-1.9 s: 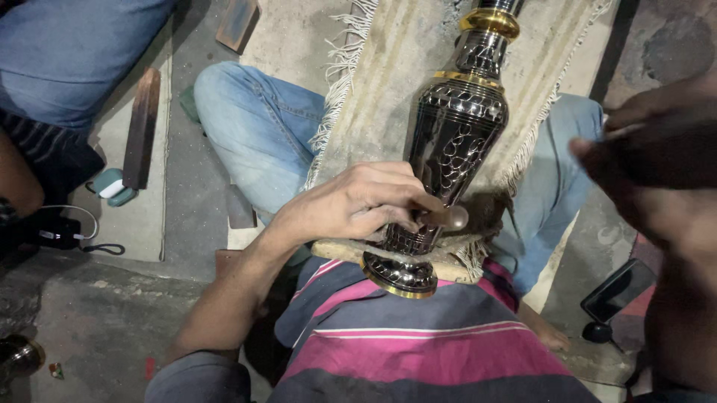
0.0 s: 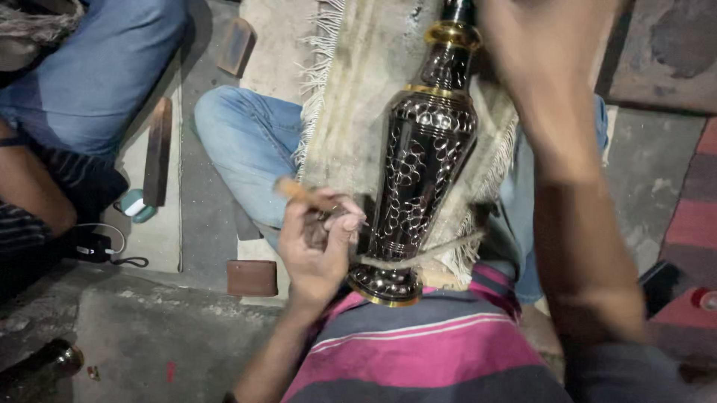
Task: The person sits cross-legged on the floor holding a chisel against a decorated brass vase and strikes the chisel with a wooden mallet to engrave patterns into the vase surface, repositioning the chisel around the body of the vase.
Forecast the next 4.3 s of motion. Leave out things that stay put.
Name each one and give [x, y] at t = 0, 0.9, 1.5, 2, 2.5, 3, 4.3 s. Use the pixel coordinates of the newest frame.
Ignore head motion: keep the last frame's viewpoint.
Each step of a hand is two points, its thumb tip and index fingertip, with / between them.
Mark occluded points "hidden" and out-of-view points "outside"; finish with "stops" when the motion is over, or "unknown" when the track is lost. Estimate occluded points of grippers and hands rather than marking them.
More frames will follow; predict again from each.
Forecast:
black and gold engraved brass vase: [423, 159] [423, 151] [423, 151] [423, 151] [423, 151] [423, 151] [412, 145]
chisel with orange wooden handle: [315, 201] [454, 210] [483, 235] [486, 241] [489, 255] [476, 247] hidden
wooden stick mallet: hidden [610, 195] [574, 229] [567, 234] [623, 274] [568, 244] [315, 224]
left hand: [352, 217]/[332, 194] [426, 238]/[441, 201] [431, 252]/[476, 225] [433, 246]/[472, 232] [428, 237]/[481, 240] [433, 256]/[474, 234] [393, 245]/[374, 248]
right hand: outside [555, 188]/[599, 161] [544, 236]/[566, 241] [545, 246]/[568, 246] [551, 246]/[587, 244] [560, 230]/[582, 230] [445, 186]/[455, 144]

